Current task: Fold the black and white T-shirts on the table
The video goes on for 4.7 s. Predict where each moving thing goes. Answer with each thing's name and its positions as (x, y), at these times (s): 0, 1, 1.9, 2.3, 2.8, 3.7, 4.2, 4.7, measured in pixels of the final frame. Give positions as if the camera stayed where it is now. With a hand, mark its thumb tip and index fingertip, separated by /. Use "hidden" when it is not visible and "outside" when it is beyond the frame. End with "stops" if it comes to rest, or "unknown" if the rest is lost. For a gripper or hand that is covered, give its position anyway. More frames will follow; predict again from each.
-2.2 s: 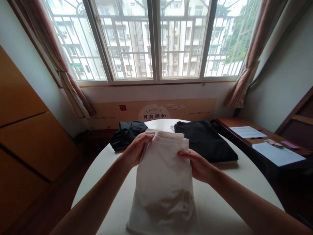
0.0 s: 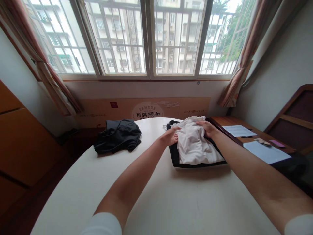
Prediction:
black Nike T-shirt: (118, 136) (118, 136) (118, 136) (118, 136) (116, 136) (158, 171) (165, 166) (162, 171)
left hand: (183, 130)/(182, 131) (197, 168)/(200, 170) (202, 182)/(201, 179) (202, 181)/(202, 183) (136, 142)/(131, 140) (176, 144)/(168, 140) (125, 134)/(127, 134) (139, 135)/(133, 139)
right hand: (194, 123)/(193, 122) (176, 133)/(175, 126) (178, 145)/(173, 139) (197, 144)/(194, 138) (166, 175)/(161, 166) (175, 165)/(179, 170) (206, 140)/(207, 148) (192, 144)/(191, 140)

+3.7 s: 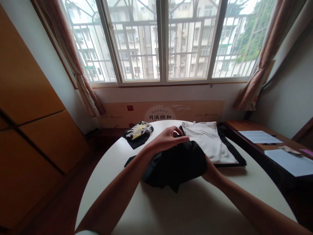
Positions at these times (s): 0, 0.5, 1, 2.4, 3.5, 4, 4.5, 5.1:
black Nike T-shirt: (174, 163) (179, 162) (176, 167) (178, 181) (184, 177) (186, 174) (193, 172) (194, 170)
left hand: (191, 139)/(183, 137) (146, 131)/(147, 131) (157, 132)/(152, 135) (159, 146)/(156, 142) (161, 130)/(164, 129) (162, 133)/(161, 125) (154, 146)/(154, 146) (158, 139)/(152, 134)
right hand: (189, 158)/(192, 163) (218, 139)/(219, 147) (204, 142)/(203, 139) (187, 149)/(189, 138) (173, 144)/(176, 144) unknown

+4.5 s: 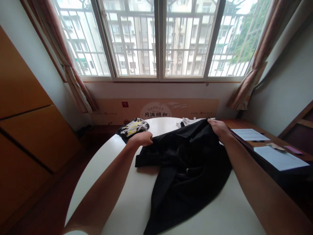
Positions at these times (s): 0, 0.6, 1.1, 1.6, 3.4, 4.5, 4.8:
black Nike T-shirt: (188, 168) (189, 167) (188, 168) (178, 175) (171, 175) (178, 166) (174, 166)
left hand: (150, 143)/(150, 143) (154, 136)/(147, 131) (135, 120)/(134, 118) (142, 119)/(143, 120) (151, 134)/(153, 135) (156, 128)/(154, 122) (141, 126)/(138, 123)

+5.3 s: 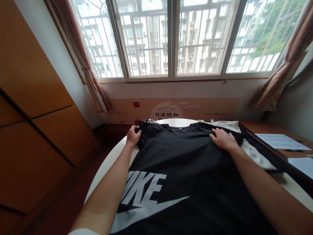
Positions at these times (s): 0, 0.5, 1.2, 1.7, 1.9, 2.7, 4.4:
left hand: (139, 130)/(138, 129) (137, 130)/(133, 127) (136, 130)/(131, 129) (137, 131)/(132, 127) (136, 131)/(133, 128) (137, 132)/(134, 128) (164, 144)/(163, 136)

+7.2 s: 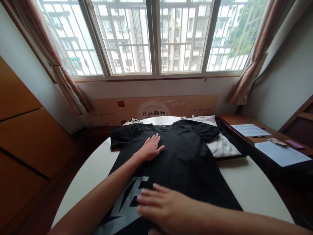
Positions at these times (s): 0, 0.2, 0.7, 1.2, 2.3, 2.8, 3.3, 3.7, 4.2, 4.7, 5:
black Nike T-shirt: (169, 173) (169, 173) (169, 177) (170, 178) (163, 183) (163, 183) (163, 183) (163, 183) (163, 183) (160, 184) (152, 191)
left hand: (164, 146)/(160, 137) (163, 149)/(160, 140) (163, 150)/(160, 140) (161, 151)/(159, 141) (171, 164)/(164, 142) outside/(237, 201) outside (147, 138)/(143, 130) (124, 139)/(115, 135) stops
right hand: (154, 212)/(143, 192) (185, 144)/(181, 137) (217, 135)/(219, 134) (212, 129)/(216, 133) (190, 127)/(194, 124) (190, 127)/(194, 124) (190, 128)/(194, 124) (190, 128)/(194, 124) (200, 127)/(206, 126) (203, 124)/(203, 124) (178, 122)/(177, 119)

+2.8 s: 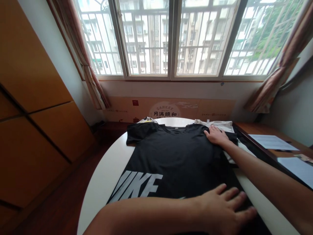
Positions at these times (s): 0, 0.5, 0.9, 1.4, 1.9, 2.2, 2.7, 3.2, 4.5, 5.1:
black Nike T-shirt: (179, 173) (179, 173) (179, 173) (179, 173) (179, 177) (174, 181) (172, 180) (168, 184) (165, 176) (166, 171)
left hand: outside/(257, 209) outside (163, 135)/(158, 127) (141, 134)/(133, 129) (141, 134)/(132, 130) (141, 135)/(132, 130) (141, 135)/(133, 130) (150, 132)/(148, 131) (167, 130)/(167, 127) (184, 132)/(183, 126)
right hand: (205, 130)/(209, 127) (205, 130)/(209, 127) (205, 131)/(209, 128) (216, 131)/(222, 131) (219, 128)/(220, 128) (194, 123)/(193, 120) (175, 129)/(177, 129) (195, 159)/(204, 163) (182, 200)/(176, 173) (181, 203)/(176, 172)

